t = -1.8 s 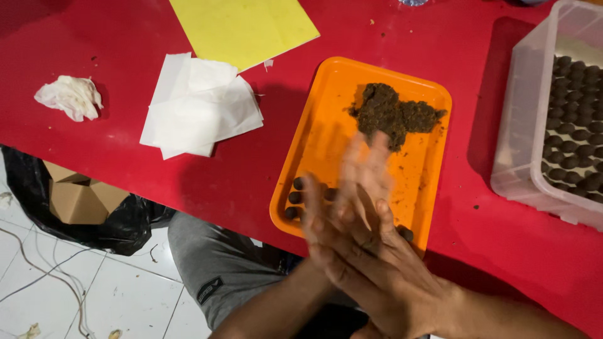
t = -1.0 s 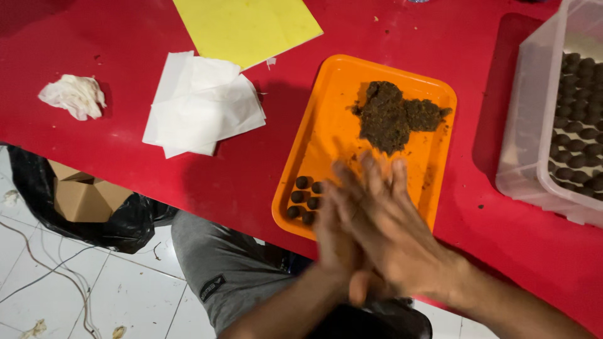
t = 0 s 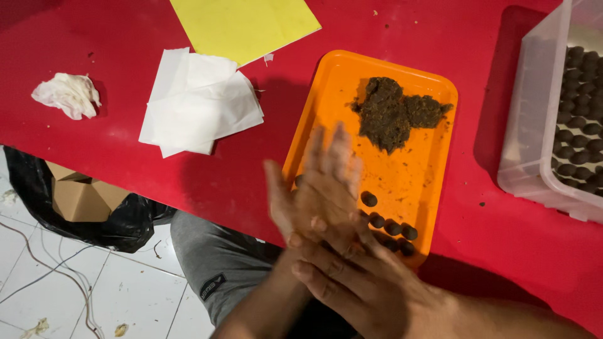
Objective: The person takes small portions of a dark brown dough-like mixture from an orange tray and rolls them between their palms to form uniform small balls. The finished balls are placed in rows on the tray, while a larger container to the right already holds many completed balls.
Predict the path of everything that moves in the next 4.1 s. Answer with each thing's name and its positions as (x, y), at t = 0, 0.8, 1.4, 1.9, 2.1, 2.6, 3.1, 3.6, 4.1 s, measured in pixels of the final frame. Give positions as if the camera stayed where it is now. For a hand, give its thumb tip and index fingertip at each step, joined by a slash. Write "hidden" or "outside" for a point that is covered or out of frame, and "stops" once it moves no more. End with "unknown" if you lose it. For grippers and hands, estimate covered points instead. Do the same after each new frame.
small dark brown dough ball: hidden hidden hidden (323, 201) (316, 204) (309, 203) hidden hidden hidden
left hand: (267, 161)/(327, 121) (292, 191)/(361, 154) (265, 153)/(348, 119) (240, 157)/(325, 109) (236, 158)/(306, 117) (235, 165)/(306, 124) (293, 180)/(365, 138) (321, 178)/(385, 147) (285, 176)/(359, 139)
right hand: (336, 311)/(310, 261) (364, 301)/(340, 190) (346, 336)/(312, 237) (362, 318)/(343, 212) (366, 310)/(348, 206) (375, 283)/(377, 188) (350, 327)/(321, 214) (341, 335)/(318, 227) outside/(305, 215)

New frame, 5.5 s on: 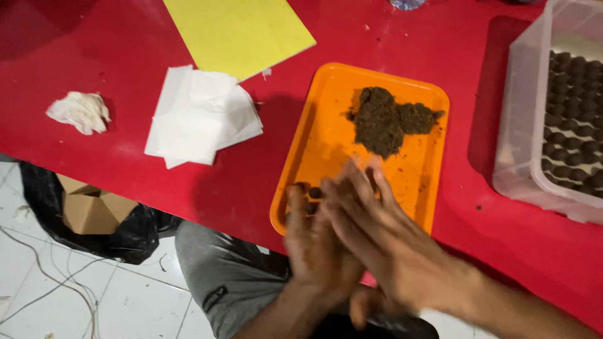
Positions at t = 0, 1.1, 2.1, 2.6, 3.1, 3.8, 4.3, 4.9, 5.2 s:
left hand: (293, 192)/(361, 166) (301, 195)/(360, 162) (272, 191)/(337, 161) (269, 176)/(336, 147) (270, 175)/(337, 139) (266, 181)/(323, 159) (235, 183)/(289, 136) (230, 192)/(291, 144) (241, 186)/(302, 154)
right hand: (345, 327)/(330, 214) outside/(327, 232) (327, 295)/(317, 196) (328, 266)/(297, 209) (332, 269)/(320, 202) (327, 286)/(311, 213) (320, 291)/(289, 242) (317, 279)/(289, 232) (321, 281)/(294, 225)

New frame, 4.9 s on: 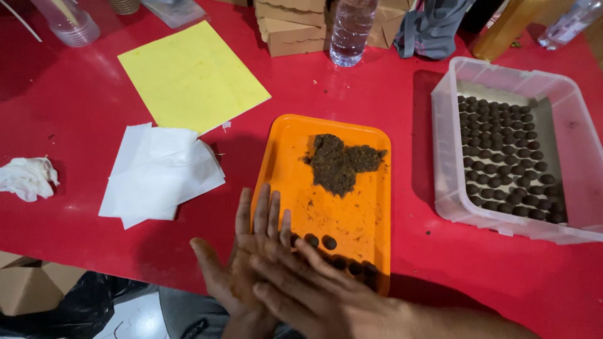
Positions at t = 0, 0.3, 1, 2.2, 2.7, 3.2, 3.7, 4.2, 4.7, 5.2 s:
small dark brown dough ball: hidden hidden hidden hidden hidden (309, 240) (356, 233) (344, 244) stops
left hand: (195, 244)/(254, 190) (205, 238)/(266, 198) (197, 225)/(259, 177) (237, 223)/(303, 180) (255, 228)/(343, 189) (254, 227)/(294, 185) (299, 254)/(280, 186) (278, 257)/(245, 194) (276, 254)/(243, 191) (264, 249)/(228, 198)
right hand: (291, 326)/(258, 280) (295, 328)/(262, 272) outside/(268, 272) outside/(251, 303) outside/(244, 287) (385, 189)/(349, 185) (397, 216)/(345, 212) (392, 255)/(355, 217) (385, 257)/(356, 220) (363, 177)/(354, 154)

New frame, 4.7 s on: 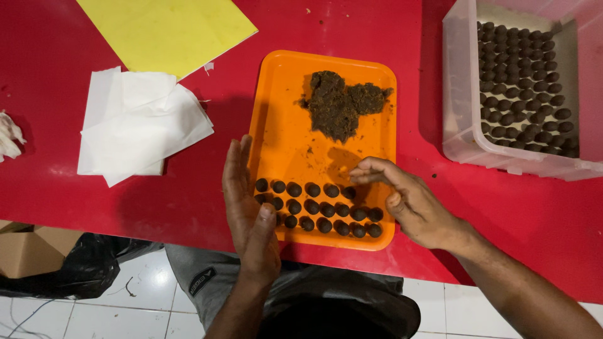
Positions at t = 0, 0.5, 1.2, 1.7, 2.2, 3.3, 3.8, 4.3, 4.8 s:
small portion of dark brown dough: hidden hidden hidden (358, 142) (360, 165) (317, 204) (301, 206) (299, 207) (330, 206)
left hand: (276, 204)/(235, 141) (263, 201)/(219, 150) (257, 199)/(231, 158) (265, 195)/(242, 154) (274, 192)/(258, 150) (319, 170)/(317, 133) (303, 171)/(300, 132) (279, 168)/(301, 135) (323, 192)/(339, 139)
right hand: (389, 202)/(358, 168) (364, 122)/(355, 97) (356, 149)/(354, 130) (359, 160)/(360, 142) (375, 181)/(358, 170) (392, 160)/(395, 146) (358, 158)/(344, 140) (380, 165)/(349, 147) (351, 206)/(347, 187)

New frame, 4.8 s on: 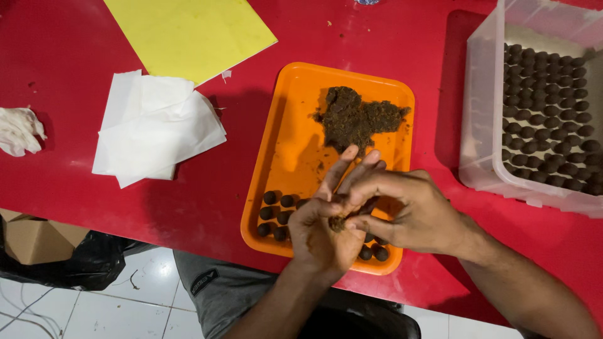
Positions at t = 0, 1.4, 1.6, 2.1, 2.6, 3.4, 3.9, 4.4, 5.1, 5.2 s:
left hand: (331, 209)/(351, 154) (299, 213)/(313, 155) (277, 305)/(262, 216) (292, 218)/(326, 149) (268, 194)/(325, 170) (281, 199)/(342, 162) (231, 186)/(300, 130) (248, 194)/(312, 146) (250, 203)/(315, 148) (273, 203)/(333, 158)
right hand: (358, 224)/(355, 205) (333, 294)/(309, 203) (349, 319)/(299, 207) (330, 297)/(312, 190) (346, 325)/(305, 221) (339, 330)/(301, 216) (330, 334)/(299, 231) (321, 336)/(290, 243) (316, 313)/(280, 263) (314, 336)/(290, 247)

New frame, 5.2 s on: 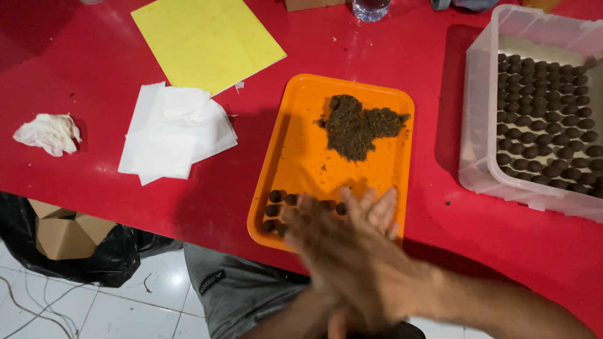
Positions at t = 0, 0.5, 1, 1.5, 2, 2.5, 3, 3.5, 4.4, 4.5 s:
left hand: (278, 201)/(337, 161) (252, 183)/(314, 148) (250, 204)/(308, 157) (287, 219)/(351, 190) (306, 199)/(361, 178) (285, 194)/(337, 161) (269, 208)/(310, 158) (284, 213)/(308, 170) (240, 198)/(297, 146) (257, 194)/(309, 152)
right hand: (315, 331)/(293, 243) (325, 323)/(294, 227) outside/(281, 253) (319, 322)/(292, 223) (346, 316)/(302, 224) (317, 313)/(286, 225) (310, 301)/(282, 260) (320, 310)/(309, 226) (310, 309)/(286, 261) (315, 315)/(297, 247)

